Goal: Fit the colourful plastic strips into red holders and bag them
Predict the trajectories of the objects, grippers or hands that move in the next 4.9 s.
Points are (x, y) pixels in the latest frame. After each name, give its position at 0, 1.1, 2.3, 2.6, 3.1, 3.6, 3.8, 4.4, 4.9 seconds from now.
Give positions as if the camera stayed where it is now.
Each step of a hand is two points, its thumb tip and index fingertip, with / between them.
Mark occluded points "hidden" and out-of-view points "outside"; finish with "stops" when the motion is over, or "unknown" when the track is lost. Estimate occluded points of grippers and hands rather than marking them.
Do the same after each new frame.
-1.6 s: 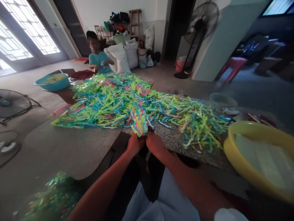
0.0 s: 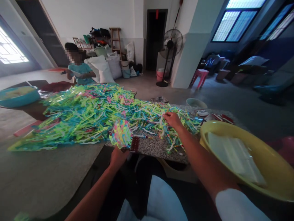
right hand: (163, 116)/(163, 118) (137, 124)/(139, 125) (134, 137)/(135, 138) (133, 137)/(135, 138) (134, 137)/(133, 138) (139, 125)/(139, 126) (135, 128)/(135, 128) (143, 129)/(141, 128) (145, 125)/(145, 126)

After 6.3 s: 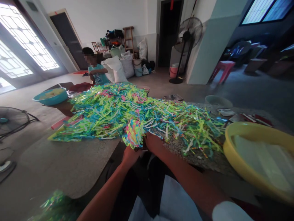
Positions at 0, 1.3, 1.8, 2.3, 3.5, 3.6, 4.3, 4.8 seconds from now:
left hand: (139, 150)/(139, 143) (139, 149)/(138, 142) (139, 149)/(137, 142) (137, 148)/(133, 141) (140, 149)/(138, 141) stops
right hand: (145, 137)/(146, 136) (166, 116)/(169, 114) (167, 126)/(167, 128) (162, 120)/(155, 117) (147, 139)/(149, 139) stops

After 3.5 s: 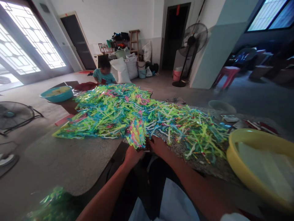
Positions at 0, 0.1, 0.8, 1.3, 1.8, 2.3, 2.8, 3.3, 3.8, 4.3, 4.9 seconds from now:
red holder with colourful plastic strips: (137, 136) (138, 136) (138, 135) (138, 136) (137, 136) (136, 135) (137, 136) (131, 136) stops
left hand: (141, 150)/(140, 142) (141, 150)/(141, 142) (141, 150)/(141, 142) (141, 150)/(141, 143) (140, 150)/(139, 143) (139, 150)/(137, 143) (140, 149)/(139, 143) (136, 148)/(133, 143) (136, 148)/(135, 142) (137, 148)/(136, 144) (137, 148)/(137, 143)
right hand: (149, 140)/(151, 141) (149, 141)/(150, 141) (147, 140)/(149, 139) (148, 141)/(150, 140) (154, 135)/(154, 136) (175, 120)/(175, 120) (166, 130)/(167, 134) (169, 129)/(168, 132) (164, 123)/(167, 122) (158, 137)/(159, 137) (164, 134)/(161, 131)

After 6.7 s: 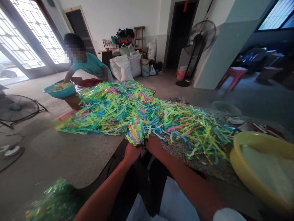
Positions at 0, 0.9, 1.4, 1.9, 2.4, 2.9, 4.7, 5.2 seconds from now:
green plastic strip: hidden (148, 135) (158, 130) (158, 134) (149, 130) hidden hidden hidden

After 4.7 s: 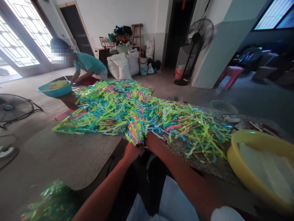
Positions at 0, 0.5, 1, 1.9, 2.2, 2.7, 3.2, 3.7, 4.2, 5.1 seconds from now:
pink plastic strip: hidden hidden hidden hidden hidden (171, 111) (153, 131) (149, 132) (156, 134) hidden
right hand: (145, 139)/(144, 136) (145, 139)/(145, 135) (146, 140)/(145, 139) (160, 125)/(163, 125) (172, 116)/(173, 115) (171, 122)/(171, 119) (148, 140)/(147, 137) stops

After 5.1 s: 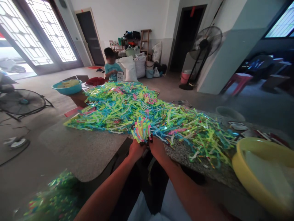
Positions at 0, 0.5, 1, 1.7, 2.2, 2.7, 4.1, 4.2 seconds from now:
pink plastic strip: (177, 131) (177, 131) (176, 131) (174, 116) stops

